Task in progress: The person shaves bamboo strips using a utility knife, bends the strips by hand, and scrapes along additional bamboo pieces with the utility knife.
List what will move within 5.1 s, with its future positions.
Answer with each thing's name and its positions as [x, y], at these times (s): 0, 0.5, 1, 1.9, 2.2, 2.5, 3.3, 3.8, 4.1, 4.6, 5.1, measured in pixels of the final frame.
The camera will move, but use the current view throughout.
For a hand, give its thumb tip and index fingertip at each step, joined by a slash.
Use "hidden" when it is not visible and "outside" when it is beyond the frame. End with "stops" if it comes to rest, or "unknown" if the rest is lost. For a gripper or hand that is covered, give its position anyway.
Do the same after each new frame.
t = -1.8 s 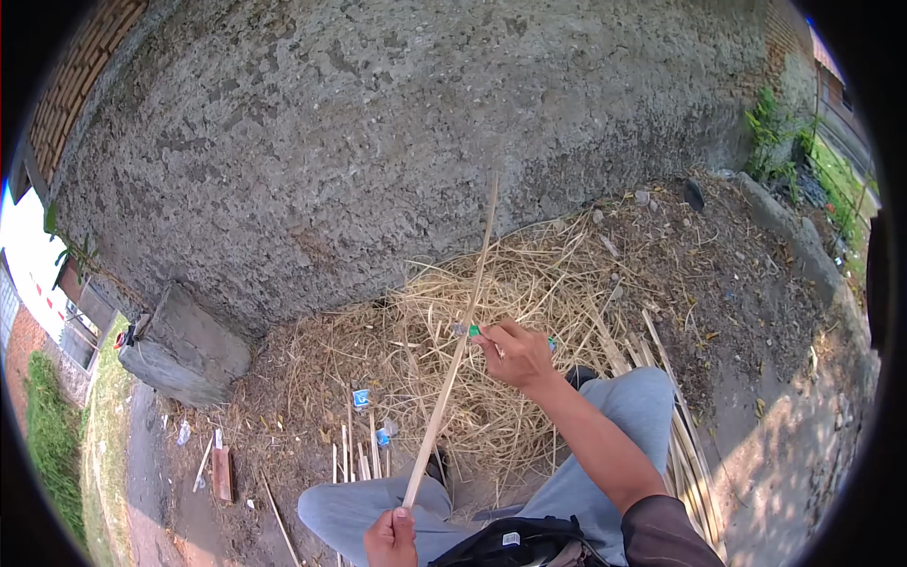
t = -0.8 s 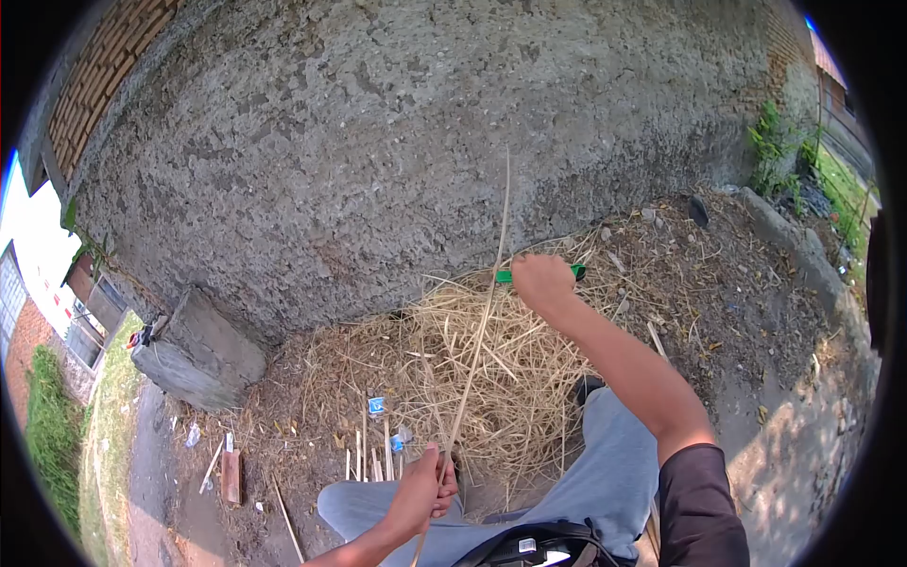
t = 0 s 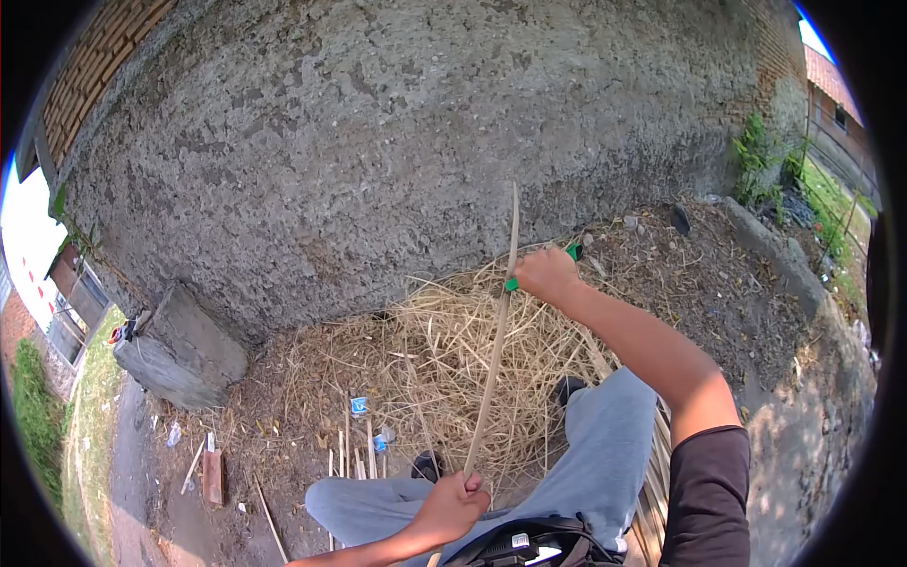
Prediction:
green utility knife: [540, 269] [516, 267] [506, 257] [554, 268] [522, 320] [538, 309] [518, 328] [513, 335] [496, 369] [497, 375] [503, 356]
thin bamboo strip: [495, 369] [466, 374] [453, 359] [395, 360] [419, 364] [461, 354] [447, 375] [437, 360] [450, 374] [468, 382] [466, 393]
left hand: [488, 491]/[464, 499] [451, 478]/[445, 475] [438, 472]/[433, 472] [342, 543]/[341, 541] [324, 535]/[305, 540] [327, 535]/[304, 533] [406, 434]/[387, 410] [424, 427]/[424, 429] [437, 415]/[450, 430] [457, 406]/[470, 425] [451, 430]/[455, 452]
right hand: [531, 277]/[530, 274] [505, 273]/[507, 273] [501, 255]/[502, 255] [539, 287]/[554, 287] [496, 307]/[492, 314] [512, 301]/[508, 296] [490, 327]/[492, 324] [489, 344]/[501, 342] [486, 371]/[491, 367] [491, 378]/[490, 372] [500, 354]/[503, 353]

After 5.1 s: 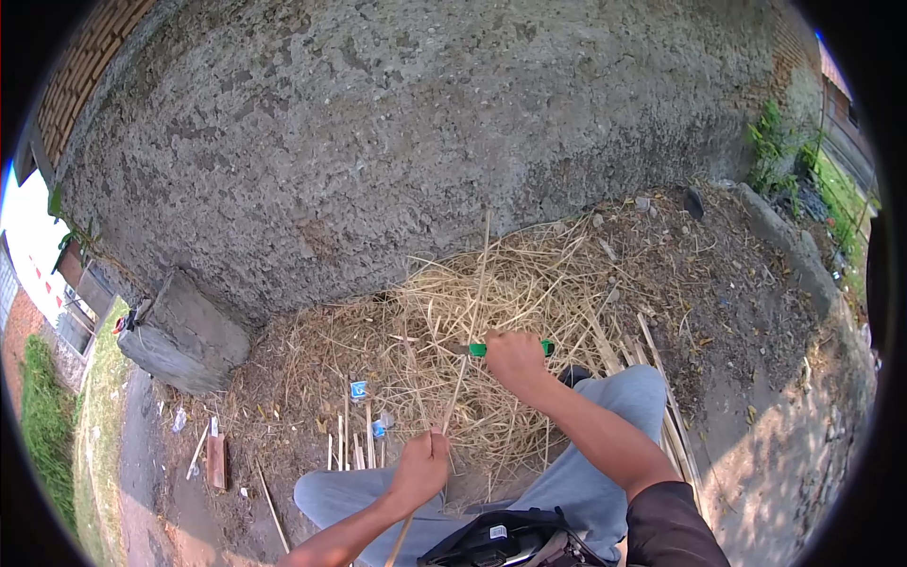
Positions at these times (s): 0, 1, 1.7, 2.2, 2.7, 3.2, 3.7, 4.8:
green utility knife: [499, 349] [478, 399] [482, 381] [500, 336] [538, 312] [493, 356] [496, 352] [493, 346]
thin bamboo strip: [456, 391] [411, 420] [444, 383] [454, 401] [460, 431] [433, 410] [442, 401] [430, 463]
left hand: [438, 431]/[443, 453] [378, 494]/[385, 513] [435, 426]/[438, 444] [433, 461]/[433, 477] [396, 545]/[396, 555] [378, 518]/[381, 528] [389, 518]/[391, 526] [405, 565]/[399, 564]
right hand: [496, 347]/[500, 346] [476, 403]/[475, 394] [479, 380]/[480, 366] [499, 334]/[501, 332] [532, 314]/[533, 315] [496, 361]/[496, 354] [495, 352]/[497, 350] [489, 344]/[490, 340]

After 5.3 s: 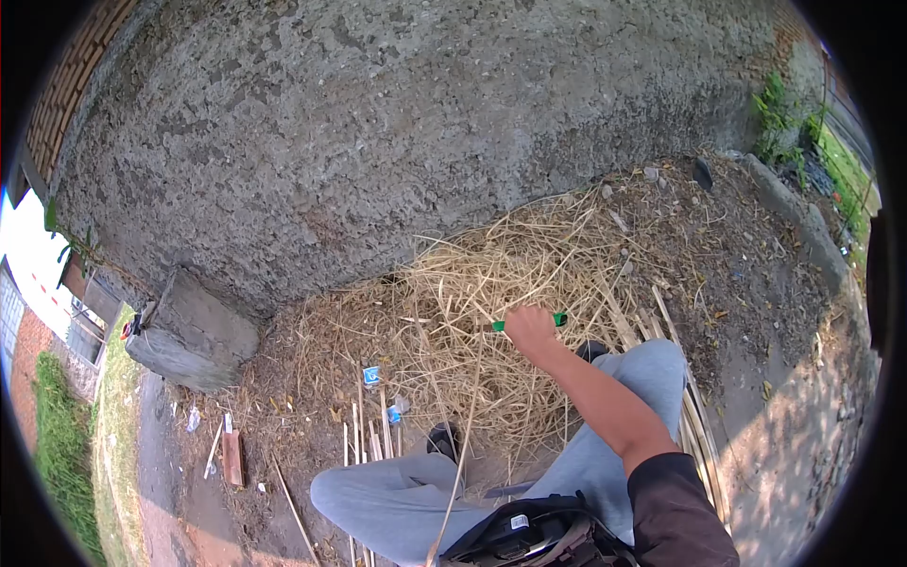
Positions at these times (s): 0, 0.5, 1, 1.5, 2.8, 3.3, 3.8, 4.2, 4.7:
green utility knife: [511, 325] [510, 326] [509, 326] [519, 317] [679, 511] [692, 498] [691, 494] [690, 492] [662, 453]
thin bamboo strip: [443, 438] [435, 423] [427, 405] [434, 397] hidden hidden hidden hidden hidden

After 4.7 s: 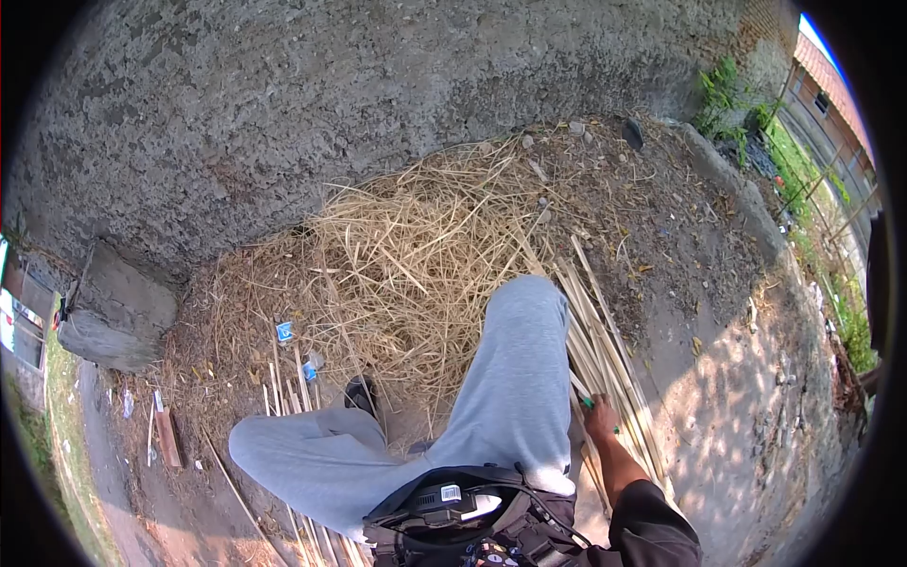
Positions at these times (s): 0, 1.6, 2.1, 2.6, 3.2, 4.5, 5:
green utility knife: [588, 404] [705, 298] [865, 260] [619, 140] [570, 184] [531, 187] [537, 188]
wide pale bamboo strip: hidden [686, 308] [754, 188] [449, 144] [362, 251] [383, 251] [384, 253]
left hand: [380, 534]/[379, 534] [374, 539]/[372, 538] [305, 531]/[301, 532] [213, 316]/[186, 292] [282, 302]/[269, 289] [294, 288]/[296, 294] [308, 300]/[308, 296]
right hand: [586, 410]/[594, 399] [686, 288]/[674, 284] unknown

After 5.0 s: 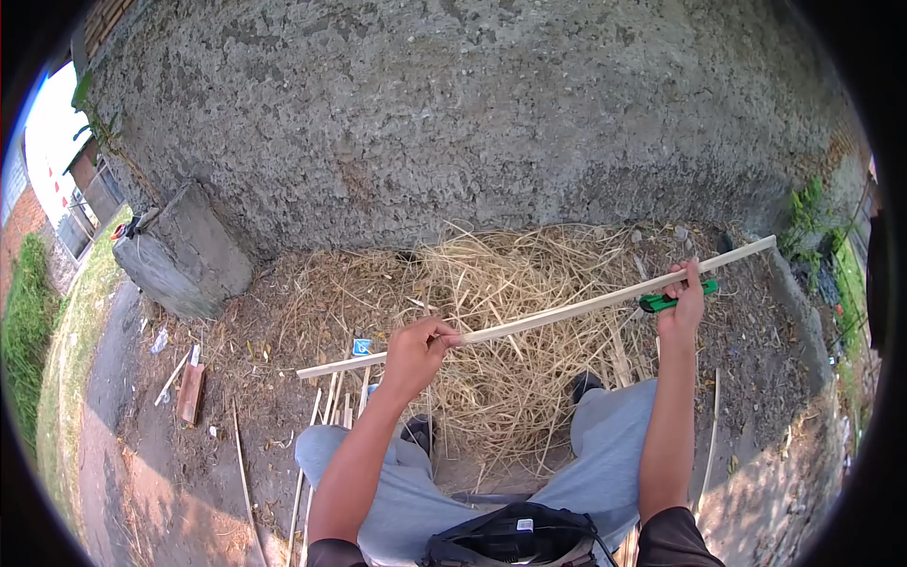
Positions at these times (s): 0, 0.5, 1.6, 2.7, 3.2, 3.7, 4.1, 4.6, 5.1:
green utility knife: [675, 296] [671, 296] [673, 297] [649, 294] [640, 295] [625, 302] [604, 294] [591, 308] [556, 326]
wide pale bamboo strip: [541, 319] [539, 320] [544, 323] [533, 298] [535, 298] [530, 292] [515, 271] [503, 336] [516, 353]
left hand: [451, 338]/[452, 335] [436, 329]/[442, 326] [442, 329]/[441, 331] [443, 332]/[432, 322] [434, 334]/[421, 334] [482, 333]/[468, 299] [440, 311]/[451, 305] [446, 420]/[459, 427] [502, 364]/[514, 379]
right hand: [697, 259]/[685, 265] [696, 258]/[684, 264] [696, 260]/[685, 264] [649, 258]/[635, 260] [634, 258]/[625, 268] [623, 268]/[620, 279] [585, 270]/[577, 276] [572, 284]/[563, 292] [530, 315]/[525, 329]

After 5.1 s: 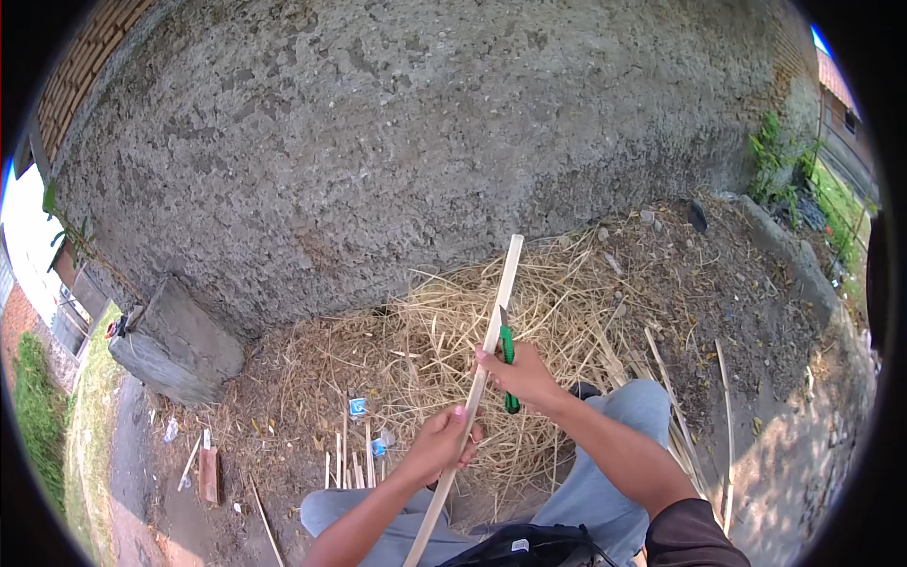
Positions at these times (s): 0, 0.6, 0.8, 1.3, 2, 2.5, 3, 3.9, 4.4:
green utility knife: [509, 360] [485, 381] [505, 380] [502, 395] [496, 390] [491, 389] [496, 386] [497, 381] [504, 375]
wide pale bamboo strip: [475, 394] [454, 423] [463, 422] [456, 433] [456, 432] [456, 432] [467, 436] [479, 408] [484, 406]
left hand: [462, 408]/[480, 418] [448, 427]/[462, 440] [456, 427]/[470, 444] [453, 430]/[460, 451] [470, 438]/[452, 453] [475, 434]/[456, 447] [334, 386]/[394, 361] [392, 345]/[447, 337] [482, 404]/[485, 409]
right hand: [480, 356]/[480, 370] [492, 390]/[494, 372] [505, 388]/[516, 376] [503, 395]/[509, 395] [500, 391]/[503, 389] [462, 391]/[473, 400] [466, 389]/[478, 398] [454, 399]/[478, 378] [473, 373]/[489, 382]

